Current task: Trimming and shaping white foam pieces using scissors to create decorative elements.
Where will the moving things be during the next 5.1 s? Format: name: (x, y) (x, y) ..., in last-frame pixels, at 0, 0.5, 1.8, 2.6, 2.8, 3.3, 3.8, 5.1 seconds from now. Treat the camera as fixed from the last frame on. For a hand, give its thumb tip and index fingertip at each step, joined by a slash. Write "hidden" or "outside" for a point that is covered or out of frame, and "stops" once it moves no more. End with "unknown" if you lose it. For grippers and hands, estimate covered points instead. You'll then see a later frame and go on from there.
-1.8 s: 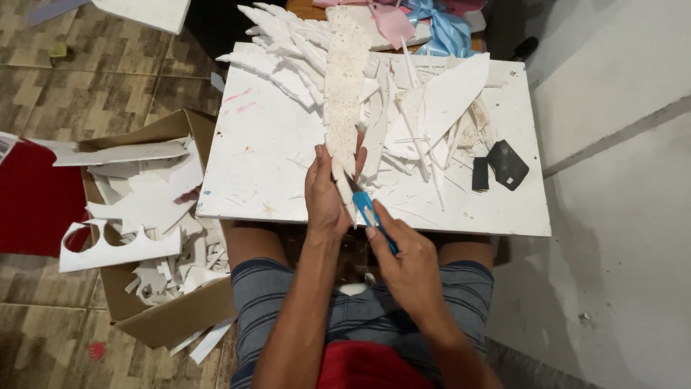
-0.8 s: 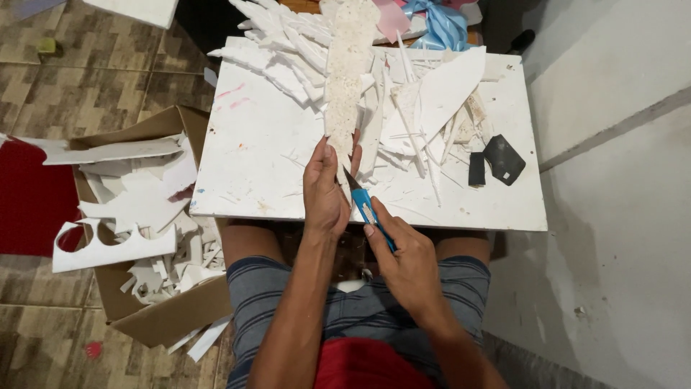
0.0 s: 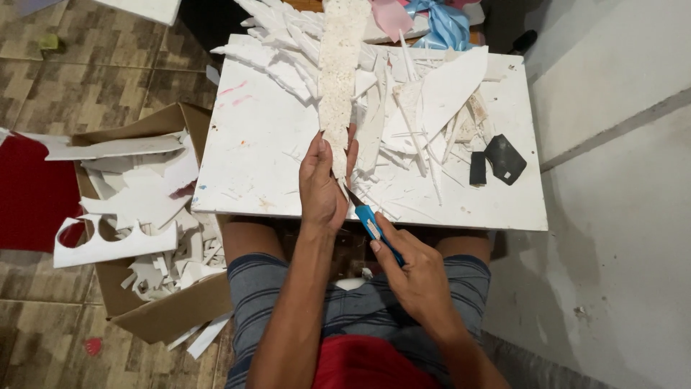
blue utility knife: (370, 224) (412, 211) (474, 106) (503, 95) (497, 97) (504, 97) (512, 96) (555, 113)
long feather-shaped white foam piece: (338, 84) (335, 86) (412, 155) (424, 145) (424, 144) (432, 133) (434, 131) (470, 119)
left hand: (325, 144)/(336, 124) (326, 145)/(336, 127) (415, 114)/(401, 83) (413, 149)/(401, 130) (414, 157)/(400, 132) (421, 156)/(415, 149) (415, 162)/(406, 162) (401, 183)/(390, 162)
right hand: (377, 247)/(376, 216) (412, 234)/(415, 206) (430, 126)/(444, 127) (456, 110)/(468, 120) (448, 113)/(463, 119) (453, 109)/(468, 115) (462, 109)/(475, 116) (520, 100)/(522, 118)

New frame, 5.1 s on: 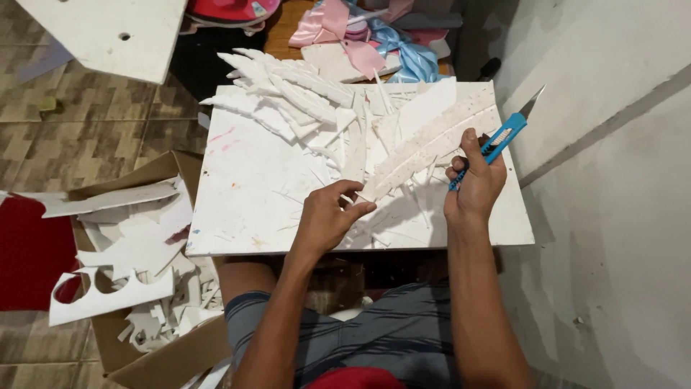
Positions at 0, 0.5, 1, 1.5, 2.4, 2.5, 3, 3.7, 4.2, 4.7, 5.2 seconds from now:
blue utility knife: (503, 136) (465, 180) (435, 196) (400, 215) (380, 157) (372, 165) (347, 194) (341, 203) (348, 204) (333, 200) (332, 197)
long feather-shaped white foam piece: (430, 146) (408, 145) (333, 175) (345, 171) (341, 228) (339, 225) (325, 227) stops
left hand: (373, 209)/(363, 190) (341, 197)/(325, 184) (310, 172)/(306, 173) (306, 181)/(310, 179) (339, 192)/(335, 175) (336, 188)/(336, 179) (319, 190)/(316, 182) (314, 190)/(312, 183) stops
right hand: (471, 127)/(476, 142) (458, 158)/(454, 169) (417, 192)/(421, 190) (380, 216)/(384, 215) (354, 178)/(361, 167) (353, 181)/(357, 173) (344, 210)/(351, 182) (343, 218)/(345, 191) (349, 225)/(348, 194) (341, 222)/(333, 192) (338, 218)/(331, 190)

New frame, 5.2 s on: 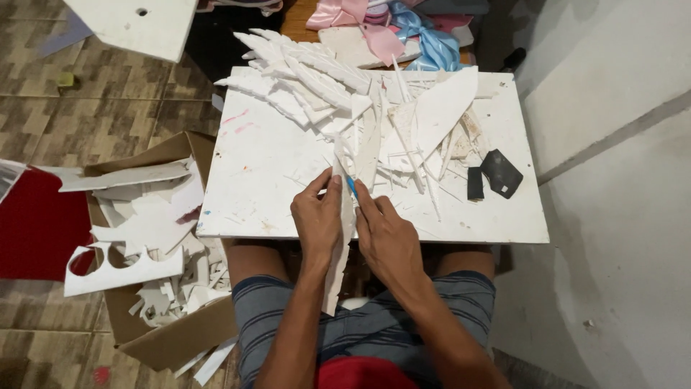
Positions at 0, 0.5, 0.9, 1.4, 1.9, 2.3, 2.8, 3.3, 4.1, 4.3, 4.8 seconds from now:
blue utility knife: (353, 189) (380, 191) (390, 174) (368, 187) (368, 205) (375, 216) (356, 200) (356, 198) (382, 185) (385, 153) (396, 148)
long feather-shaped white foam piece: (344, 224) (342, 228) (360, 220) (353, 213) (352, 215) (351, 211) (347, 210) (347, 210) (350, 211) (358, 207) (366, 203)
left hand: (334, 182)/(331, 171) (328, 180)/(326, 172) (354, 193)/(347, 179) (347, 191)/(342, 181) (345, 191)/(340, 181) (342, 190)/(336, 179) (338, 188)/(331, 177) (338, 188)/(330, 176) (340, 188)/(333, 178) (349, 191)/(344, 177) (363, 201)/(354, 181)
right hand: (358, 211)/(352, 182) (380, 206)/(383, 176) (371, 188)/(390, 172) (367, 200)/(368, 177) (371, 224)/(372, 200) (381, 241)/(385, 215) (365, 226)/(357, 198) (364, 224)/(355, 195) (381, 203)/(389, 179) (351, 178)/(388, 151) (379, 163)/(401, 149)

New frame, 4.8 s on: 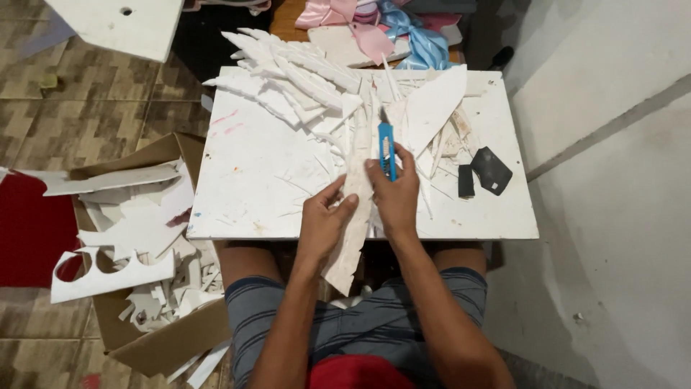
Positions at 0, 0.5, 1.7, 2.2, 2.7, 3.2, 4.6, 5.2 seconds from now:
blue utility knife: (387, 146) (362, 188) (357, 221) (348, 202) (345, 197) (343, 191) (360, 211) (364, 193)
long feather-shaped white foam piece: (357, 201) (349, 196) (338, 196) (337, 193) (337, 192) (337, 193) (333, 192) (339, 187)
left hand: (355, 199)/(345, 179) (337, 194)/(331, 181) (332, 196)/(324, 183) (331, 191)/(323, 177) (330, 191)/(321, 176) (330, 191)/(322, 177) (324, 187)/(316, 174) (333, 184)/(324, 171)
right hand: (370, 161)/(391, 147) (367, 202)/(367, 182) (361, 241)/(365, 219) (357, 225)/(350, 195) (354, 223)/(347, 191) (354, 216)/(345, 186) (363, 228)/(363, 206) (349, 212)/(370, 188)

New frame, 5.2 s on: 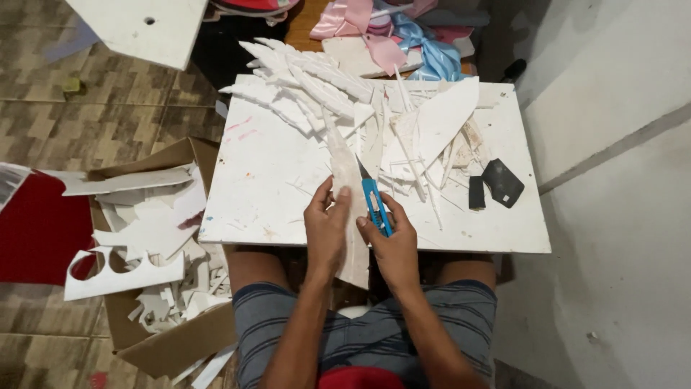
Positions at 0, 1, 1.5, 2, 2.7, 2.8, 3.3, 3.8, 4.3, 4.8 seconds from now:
blue utility knife: (374, 202) (381, 205) (394, 187) (365, 193) (367, 224) (367, 228) (383, 216) (353, 200) (351, 203) (357, 220)
long feather-shaped white foam piece: (349, 196) (356, 207) (361, 174) (359, 175) (350, 174) (351, 173) (347, 171) stops
left hand: (343, 193)/(335, 179) (336, 181)/(345, 186) (350, 205)/(344, 197) (346, 203)/(341, 193) (338, 201)/(338, 190) (341, 204)/(334, 193) (341, 201)/(334, 191) (337, 199)/(334, 187) (335, 199)/(333, 186) (336, 200)/(329, 190)
right hand: (358, 220)/(380, 197) (367, 222)/(385, 202) (391, 200)/(400, 182) (372, 213)/(371, 192) (372, 244)/(372, 220) (373, 247)/(375, 226) (389, 247)/(391, 217) (365, 225)/(355, 194) (362, 231)/(354, 200) (363, 252)/(361, 218)

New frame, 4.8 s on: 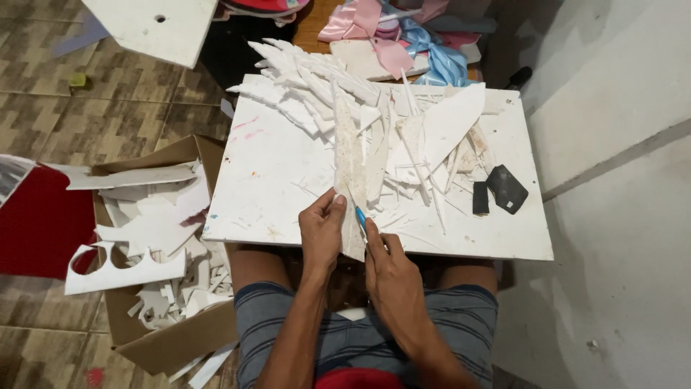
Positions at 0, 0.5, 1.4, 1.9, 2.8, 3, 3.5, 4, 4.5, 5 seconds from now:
blue utility knife: (363, 221) (384, 213) (374, 217) (375, 216) (379, 213) (377, 213) (378, 229) (387, 203) (390, 207) (408, 197)
long feather-shaped white foam piece: (350, 171) (345, 170) (348, 168) (348, 167) (350, 167) (350, 168) (347, 167) (357, 173) (359, 182) (379, 173)
left hand: (343, 202)/(335, 191) (337, 197)/(334, 187) (336, 198)/(333, 188) (336, 197)/(331, 186) (338, 197)/(333, 187) (338, 198)/(333, 186) (334, 198)/(330, 187) (372, 198)/(343, 177) (353, 196)/(344, 188) (357, 205)/(357, 197)
right hand: (368, 254)/(367, 220) (387, 238)/(389, 212) (376, 231)/(379, 211) (379, 231)/(380, 213) (383, 228)/(384, 210) (382, 227)/(381, 209) (383, 244)/(384, 225) (372, 219)/(391, 202) (375, 224)/(394, 208) (393, 213)/(410, 201)

